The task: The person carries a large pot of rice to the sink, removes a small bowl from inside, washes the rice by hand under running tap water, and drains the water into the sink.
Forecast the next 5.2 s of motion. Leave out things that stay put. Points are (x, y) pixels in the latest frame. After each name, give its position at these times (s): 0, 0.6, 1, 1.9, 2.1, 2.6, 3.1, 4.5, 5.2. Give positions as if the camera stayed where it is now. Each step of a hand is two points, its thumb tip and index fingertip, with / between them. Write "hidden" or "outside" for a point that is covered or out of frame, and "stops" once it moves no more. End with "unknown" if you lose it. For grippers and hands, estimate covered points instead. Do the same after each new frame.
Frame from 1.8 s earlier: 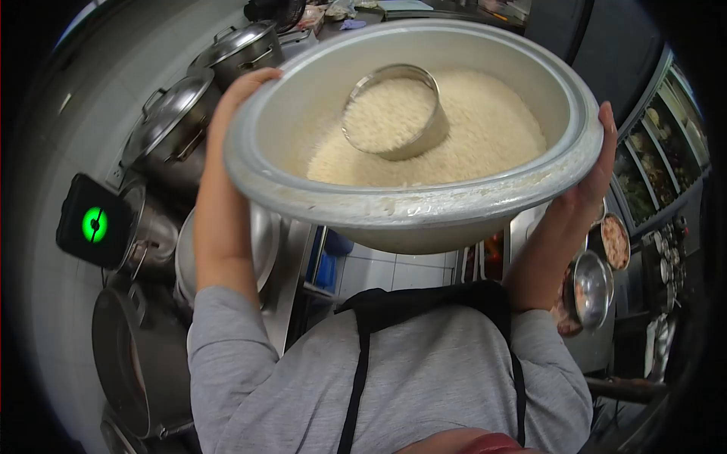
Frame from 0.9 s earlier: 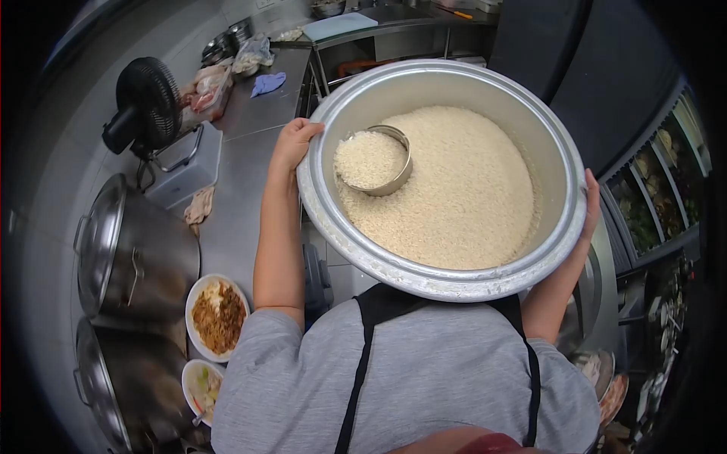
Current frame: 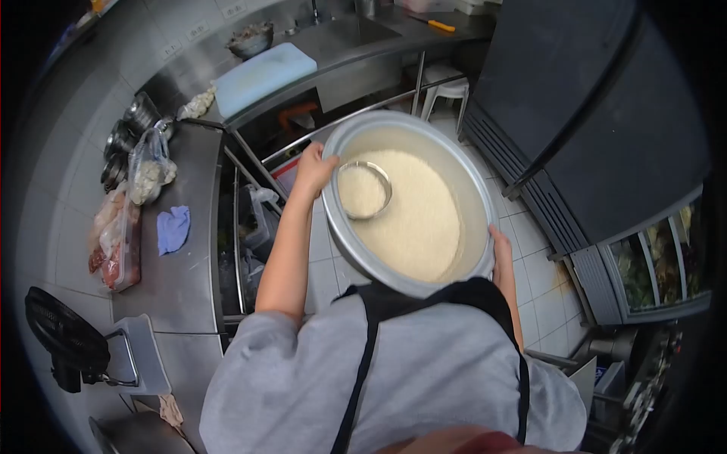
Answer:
large metal pot of rice: (409, 204) (389, 58) (381, 39) (379, 35) (378, 36) (378, 36) (379, 18) (372, 16) (376, 10)
small steel measuring bowl: (362, 191) (362, 191) (362, 191) (362, 191) (362, 191) (362, 191) (362, 191) (362, 1) outside
round steel canister with scrubber: hidden (369, 7) (369, 7) (369, 7) (369, 3) outside outside stops
left hand: (338, 161)/(333, 157) (318, 36)/(314, 38) (322, 26)/(319, 28) (349, 17)/(344, 19) (350, 17)/(344, 19) (349, 14)/(344, 15) (343, 9)/(338, 12) outside outside
right hand: (491, 227)/(489, 231) (467, 47)/(462, 51) (440, 24)/(436, 27) outside outside outside outside outside outside

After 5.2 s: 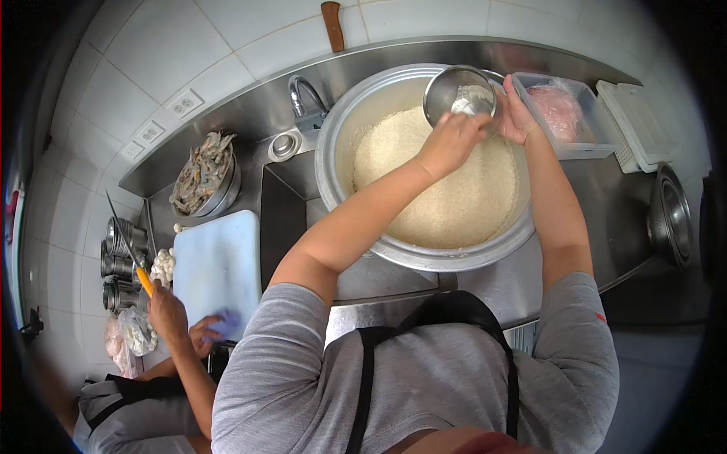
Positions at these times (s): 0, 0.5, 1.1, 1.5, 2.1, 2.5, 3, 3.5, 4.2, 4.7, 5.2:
small steel measuring bowl: (460, 99) (468, 103) (458, 123) (460, 118) (469, 85) (464, 91) (490, 75) (480, 81) (474, 84) (479, 88) (481, 86)
curved chrome faucet: (301, 92) (301, 92) (301, 92) (301, 92) (301, 92) (301, 92) (318, 78) (325, 69) stops
left hand: (480, 127)/(482, 115) (462, 144)/(473, 134) (465, 143)/(475, 139) (477, 132)/(483, 122) (452, 119)/(457, 115) (385, 80)/(379, 70) (340, 50)/(312, 75) (327, 128)/(332, 116) (412, 96)/(416, 74) (511, 130)/(492, 98) (507, 108)/(504, 104)
right hand: (507, 74)/(473, 86) (487, 88)/(480, 86) (475, 97)/(471, 98) (479, 91)/(474, 90) (470, 101)/(474, 69) (465, 112)/(457, 81) (494, 76)/(513, 55) (500, 76)/(506, 59) (495, 77)/(499, 60) (497, 79)/(505, 62) (504, 79)/(506, 63)

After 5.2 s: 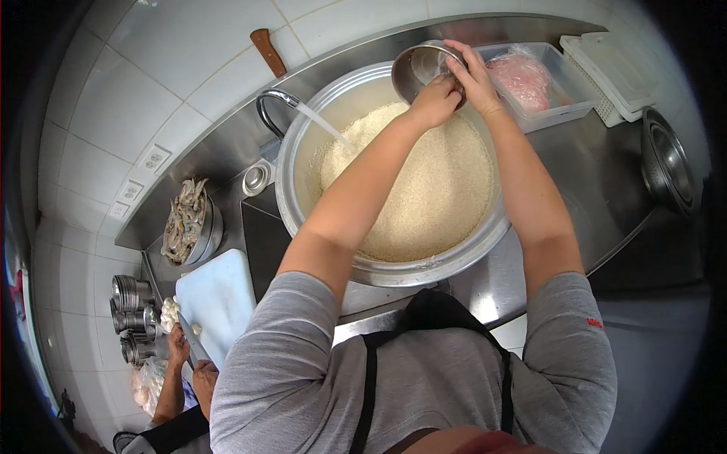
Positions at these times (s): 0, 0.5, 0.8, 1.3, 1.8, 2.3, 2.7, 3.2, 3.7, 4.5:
large metal pot of rice: (395, 174) (395, 174) (395, 174) (395, 174) (389, 176) (401, 161) stops
small steel measuring bowl: (427, 75) (430, 66) (426, 76) (426, 74) (424, 69) (439, 65) (588, 123) (564, 168) stops
left hand: (460, 92)/(458, 87) (437, 88)/(440, 78) (451, 88)/(452, 84) (389, 141)/(403, 120) (360, 257)/(358, 250) (339, 220)/(341, 217) (346, 228)/(334, 217) (430, 287)/(431, 286) (457, 283)/(457, 278) (345, 79)/(372, 79)
right hand: (448, 61)/(448, 42) (453, 53)/(457, 34) (443, 64)/(444, 43) (439, 62)/(445, 39) (440, 58)/(444, 36) (451, 78)/(470, 34) (618, 132)/(611, 131) (589, 164)/(583, 172) (594, 203)/(593, 194) (422, 57)/(415, 65)

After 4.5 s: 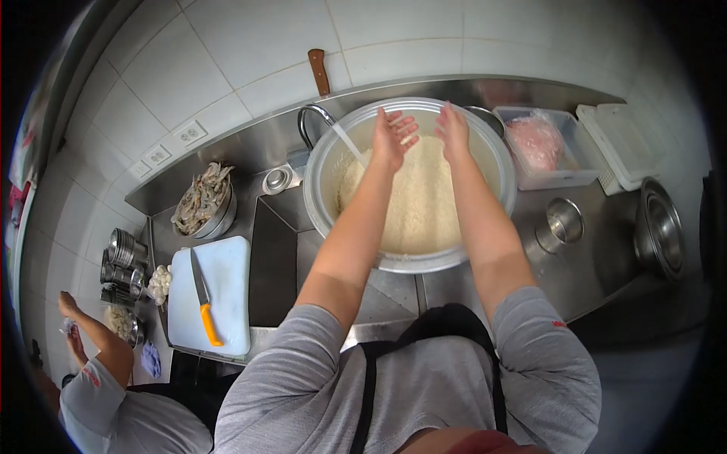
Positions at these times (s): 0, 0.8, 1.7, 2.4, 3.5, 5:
left hand: (379, 108)/(400, 113) (352, 107)/(349, 106) (337, 109)/(334, 104) (371, 160)/(371, 157) (342, 209)/(342, 201) (392, 157)/(384, 139)
right hand: (446, 103)/(440, 109) (420, 138)/(427, 139) (419, 139)/(425, 140) (413, 137)/(420, 137) (413, 143)/(419, 144) (411, 151)/(419, 152)

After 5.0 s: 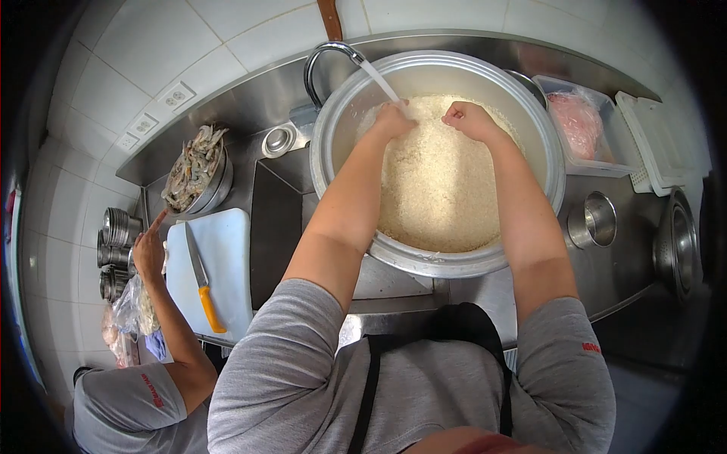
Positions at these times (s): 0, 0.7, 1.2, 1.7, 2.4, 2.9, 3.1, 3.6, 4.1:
left hand: (417, 123)/(407, 101) (411, 108)/(408, 106) (428, 132)/(407, 107) (411, 104)/(409, 107) (419, 144)/(411, 116) (403, 134)/(400, 109) (404, 135)/(385, 118) (419, 95)/(423, 110) (427, 91)/(419, 92)
right hand: (443, 120)/(452, 122) (443, 119)/(451, 120) (444, 120)/(451, 121) (444, 119)/(451, 120) (444, 120)/(451, 121) (443, 118)/(450, 119) (445, 117)/(452, 118) (444, 108)/(459, 106) (432, 115)/(437, 97)

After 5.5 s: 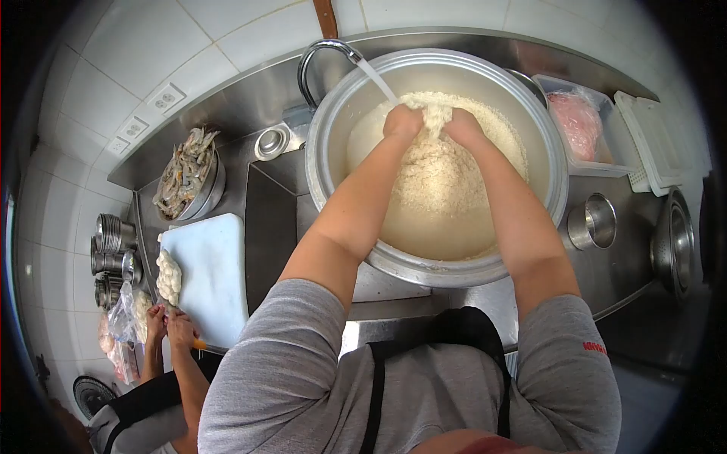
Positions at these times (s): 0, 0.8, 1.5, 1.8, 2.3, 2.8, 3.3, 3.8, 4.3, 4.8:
left hand: (421, 111)/(405, 101) (429, 108)/(420, 104) (444, 112)/(429, 116) (426, 110)/(418, 98) (426, 101)/(424, 104) (413, 131)/(410, 106) (413, 122)/(417, 110) (429, 113)/(422, 104) (410, 134)/(408, 107) (431, 115)/(428, 105)
right hand: (437, 125)/(443, 108) (432, 118)/(436, 110) (431, 136)/(446, 113) (437, 120)/(442, 101) (438, 97)/(443, 87) (455, 143)/(455, 115) (463, 130)/(455, 121) (458, 116)/(461, 101) (464, 128)/(461, 111) (447, 118)/(447, 104)

